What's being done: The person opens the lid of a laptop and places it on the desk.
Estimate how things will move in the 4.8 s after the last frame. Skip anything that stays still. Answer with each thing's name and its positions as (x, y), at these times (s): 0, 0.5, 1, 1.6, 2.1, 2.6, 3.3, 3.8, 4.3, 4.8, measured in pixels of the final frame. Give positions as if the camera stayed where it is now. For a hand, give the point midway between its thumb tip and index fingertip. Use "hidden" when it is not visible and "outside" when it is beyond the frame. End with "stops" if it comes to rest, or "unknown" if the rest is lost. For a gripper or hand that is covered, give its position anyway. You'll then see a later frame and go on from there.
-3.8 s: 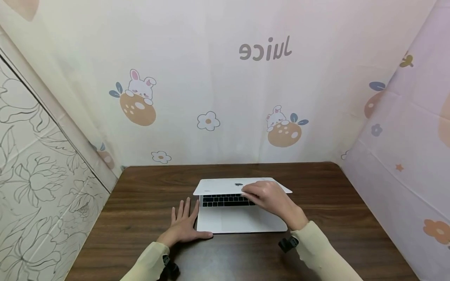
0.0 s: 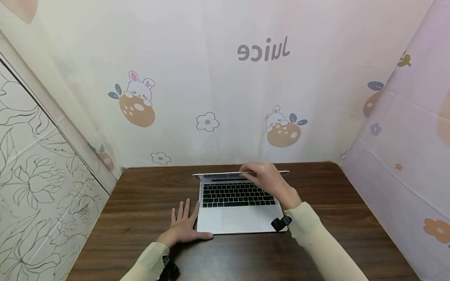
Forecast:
right hand: (248, 175) (248, 173) (248, 170) (247, 167) (247, 166) (246, 163) (245, 159) (245, 156) (245, 153) (244, 151)

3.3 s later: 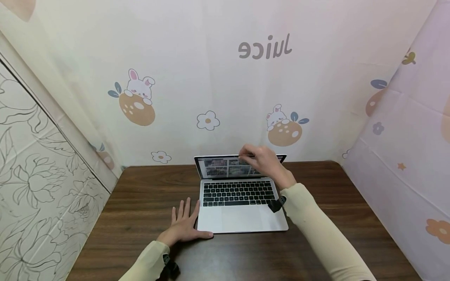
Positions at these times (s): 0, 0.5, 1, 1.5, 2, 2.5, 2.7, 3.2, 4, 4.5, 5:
right hand: (246, 158) (246, 155) (246, 153) (245, 150) (245, 148) (244, 146) (244, 145) (244, 143) stops

